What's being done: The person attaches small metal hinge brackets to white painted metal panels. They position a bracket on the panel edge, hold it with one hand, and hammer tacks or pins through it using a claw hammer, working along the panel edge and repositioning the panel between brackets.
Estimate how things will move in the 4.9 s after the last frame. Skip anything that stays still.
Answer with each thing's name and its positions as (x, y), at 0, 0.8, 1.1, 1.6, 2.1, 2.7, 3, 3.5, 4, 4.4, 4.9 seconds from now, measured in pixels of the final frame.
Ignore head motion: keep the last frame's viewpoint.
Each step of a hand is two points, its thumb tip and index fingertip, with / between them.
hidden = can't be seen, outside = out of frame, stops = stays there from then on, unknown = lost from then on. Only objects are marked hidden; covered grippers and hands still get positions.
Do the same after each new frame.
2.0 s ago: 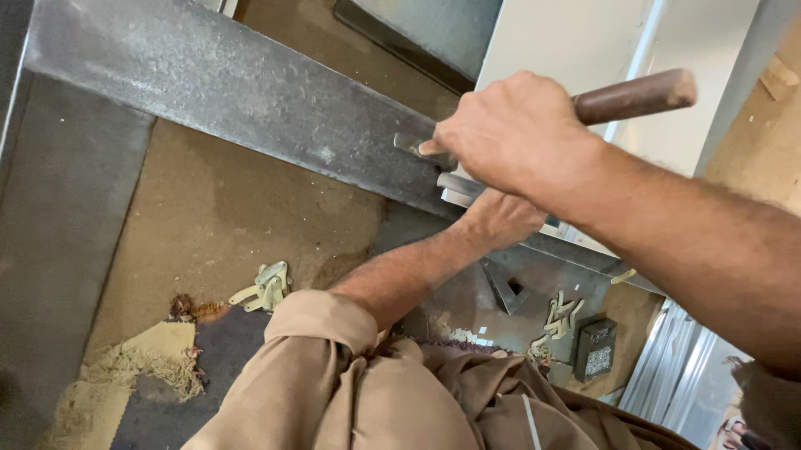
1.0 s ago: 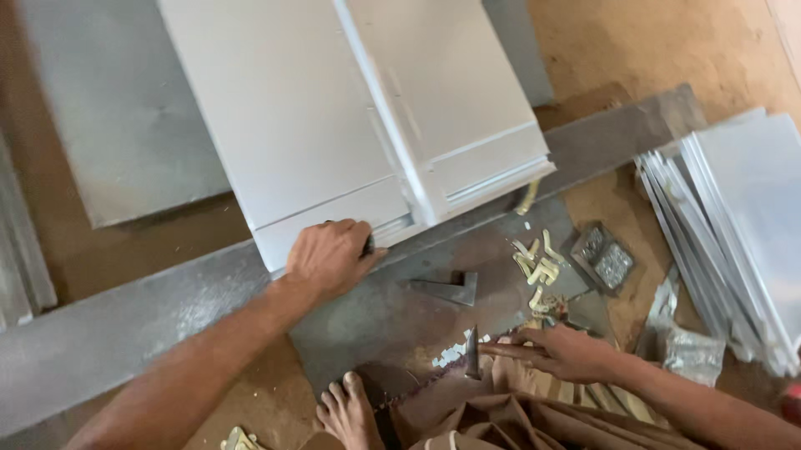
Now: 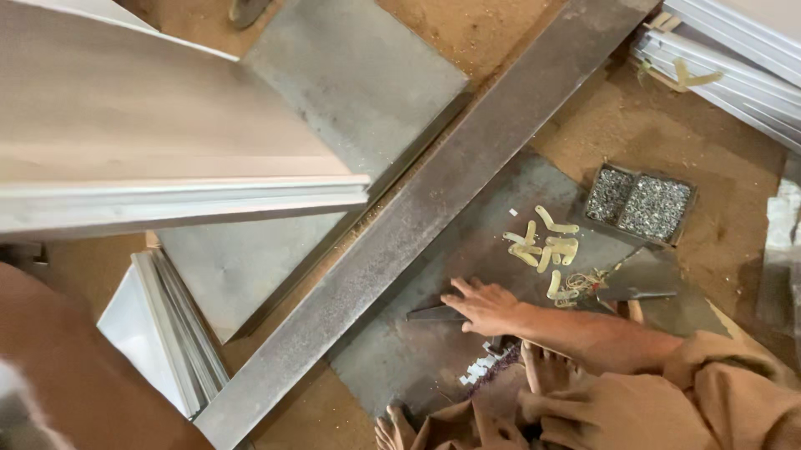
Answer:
white metal panel with center rib: (163, 125) (312, 215) (313, 223) (308, 239) stops
small hammer with dark-ended wooden handle: (503, 347) hidden hidden (526, 337) (561, 328) (532, 268) (518, 266) (522, 274) (486, 174) (451, 163) (421, 116)
L-shaped steel block: (436, 312) (445, 327) (442, 321) (462, 329) (476, 327) (432, 267) (447, 272) (446, 274) (386, 168) (387, 165) (366, 128)
left hand: outside (339, 351)/(345, 351) (318, 346)/(341, 346) (479, 398)/(452, 372) (483, 355)/(466, 319) (440, 287)/(422, 266) (461, 290)/(441, 267) (460, 292)/(441, 269) (400, 173)/(386, 156) (399, 172)/(386, 149) (380, 132)/(366, 108)
right hand: (463, 329)/(441, 294) (452, 341)/(449, 327) (433, 334)/(431, 316) (522, 333)/(531, 316) (559, 340)/(567, 325) (535, 277)/(528, 267) (519, 279)/(512, 268) (519, 295)/(518, 278) (483, 172)/(482, 152) (438, 157)/(436, 145) (411, 113)/(418, 102)

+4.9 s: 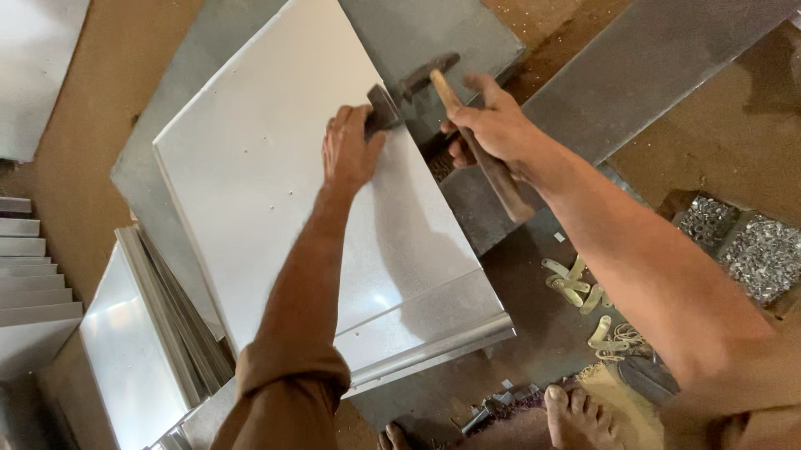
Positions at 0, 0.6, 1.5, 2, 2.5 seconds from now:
white metal panel with center rib: (319, 212) (319, 212) (319, 212) (321, 214) (358, 180)
small hammer with dark-ended wooden handle: (466, 125) (453, 106) (611, 304) (643, 332) (643, 332)
L-shaped steel block: (380, 111) (373, 75) (451, 271) (432, 386) (432, 386)
left hand: (399, 122)/(382, 85) (400, 76)/(376, 39) (450, 305)/(438, 273) (429, 417)/(426, 382) (435, 358)/(435, 327)
right hand: (448, 107)/(457, 80) (452, 113)/(452, 85) (624, 354)/(625, 311) (462, 372)/(451, 337) (509, 328)/(506, 298)

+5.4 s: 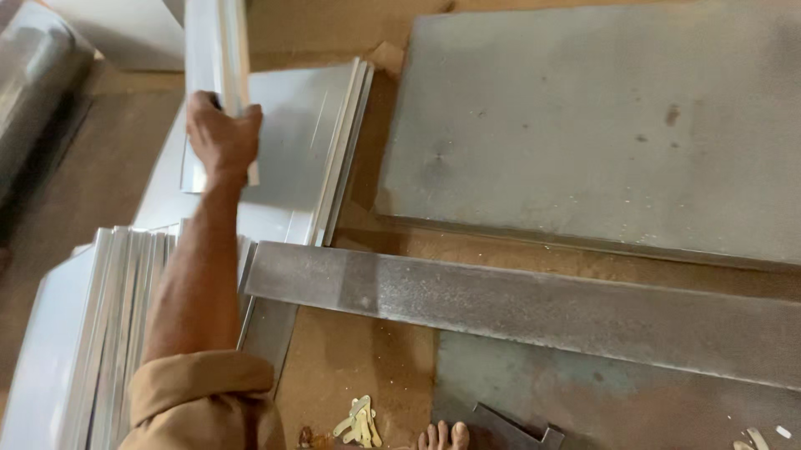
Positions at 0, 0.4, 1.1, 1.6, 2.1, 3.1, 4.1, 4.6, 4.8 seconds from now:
white metal panel with center rib: (219, 69) outside (679, 209) (660, 211) (630, 260) (599, 156) stops
curved brass hinge bracket: hidden hidden hidden hidden hidden (347, 425) (441, 380) (493, 355) (446, 306)
left hand: (261, 97)/(219, 86) outside (589, 337)/(580, 317) (586, 301)/(558, 285) (542, 305)/(535, 280) (352, 429)/(343, 414) unknown

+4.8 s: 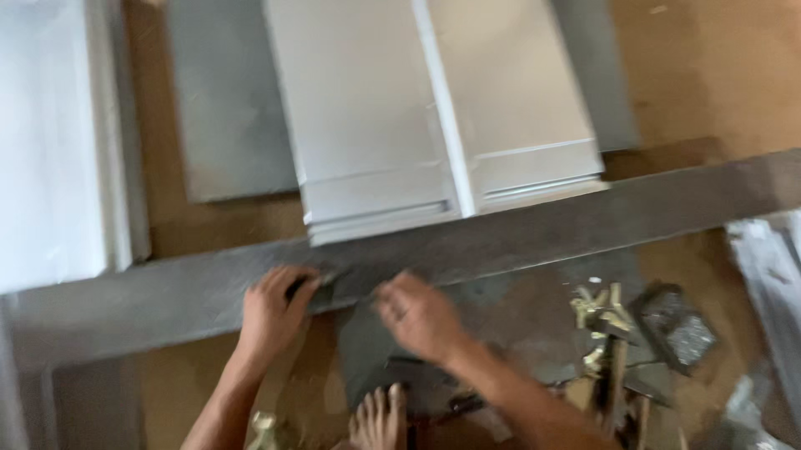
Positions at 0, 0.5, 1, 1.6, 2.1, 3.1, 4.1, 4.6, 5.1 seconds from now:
white metal panel with center rib: (438, 106) (437, 145) (428, 161) (430, 168) (434, 165) (454, 167) stops
large hammer with light wooden handle: (642, 410) (642, 410) (642, 410) (642, 410) (642, 410) (642, 410) (675, 399) (405, 254) (386, 245)
cylindrical steel punch: (471, 406) (471, 406) (471, 406) (471, 406) (471, 406) (471, 406) (297, 210) (312, 224) (316, 225)
curved brass hinge bracket: (320, 280) (304, 274) (298, 256) (300, 256) (302, 253) (356, 268) stops
left hand: (314, 280)/(314, 271) (289, 280)/(282, 275) (307, 258)/(296, 253) (309, 256)/(298, 251) (305, 257)/(298, 249) (434, 405)/(430, 388) (301, 213)/(300, 196) (311, 227)/(308, 211) (316, 227)/(313, 211)
right hand: (377, 309)/(378, 296) (394, 235)/(404, 231) (391, 238)/(406, 232) (390, 237)/(406, 232) (391, 237)/(407, 231) (500, 421)/(485, 404) (660, 398)/(673, 393) (428, 284)/(421, 254) (413, 280)/(407, 252)

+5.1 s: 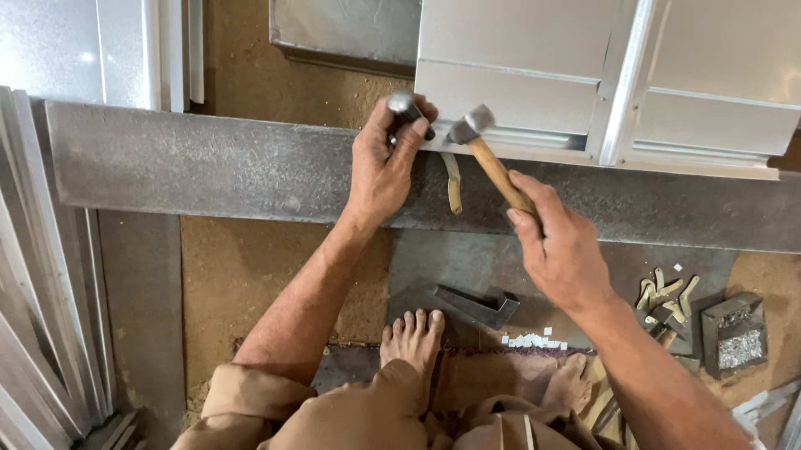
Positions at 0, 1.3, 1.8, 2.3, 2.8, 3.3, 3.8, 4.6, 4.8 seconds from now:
white metal panel with center rib: (613, 81) (613, 81) (464, 112) (505, 129) (626, 89) stops
large hammer with light wooden handle: (496, 169) (535, 181) (511, 396) (519, 380) stops
cylindrical steel punch: (412, 116) (429, 129) (401, 137) (430, 143) (404, 188) (435, 202) (424, 193) (418, 117) (427, 125)
curved brass hinge bracket: (453, 183) (453, 183) (418, 175) (460, 164) (484, 166) stops
tiny square metal washer: hidden hidden hidden hidden hidden (478, 207) (465, 203) (440, 146) hidden
left hand: (422, 122)/(422, 100) (434, 139)/(436, 112) (400, 156)/(389, 135) (450, 160)/(417, 138) (446, 177)/(434, 177) (472, 206)/(465, 213) (459, 201)/(457, 209) (432, 129)/(428, 106) (439, 140)/(434, 116)
right hand: (517, 220)/(521, 186) (571, 238)/(577, 199) (540, 408)/(545, 398) (559, 346)/(541, 320) (541, 310)/(540, 301) (490, 214)/(491, 196) (476, 211)/(477, 197) (450, 148)/(449, 133) (451, 149)/(448, 135)

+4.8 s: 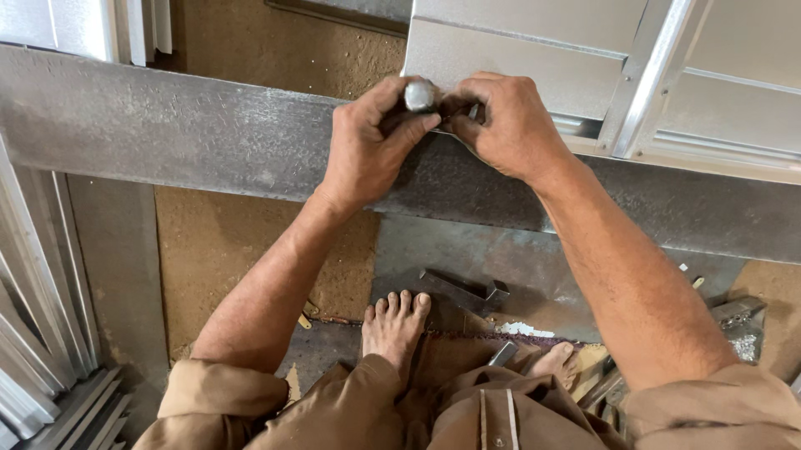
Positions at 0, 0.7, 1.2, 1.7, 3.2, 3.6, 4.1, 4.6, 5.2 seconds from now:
white metal panel with center rib: (632, 77) (632, 77) (632, 77) (632, 77) (632, 77) (632, 77) (632, 77) (632, 77) (768, 10)
large hammer with light wooden handle: (503, 357) (503, 357) (558, 302) (592, 78) (528, 99) (525, 112) (564, 49) (533, 75) (583, 276)
cylindrical steel punch: (421, 99) (432, 103) (439, 91) (440, 89) (427, 88) (436, 96) (415, 71) (432, 89) (451, 132)
left hand: (433, 118)/(429, 89) (438, 119)/(435, 88) (441, 112)/(438, 79) (443, 110)/(440, 79) (437, 101)/(437, 73) (438, 107)/(436, 77) (427, 96)/(426, 76) (435, 107)/(433, 85) (458, 147)/(443, 107)
right hand: (448, 126)/(447, 109) (545, 354)/(551, 356) (584, 344)/(594, 330) (616, 208)/(629, 192) (574, 192)/(601, 211) (566, 198)/(593, 213) (611, 191)/(604, 198) (587, 185)/(587, 186) (617, 338)/(629, 347)

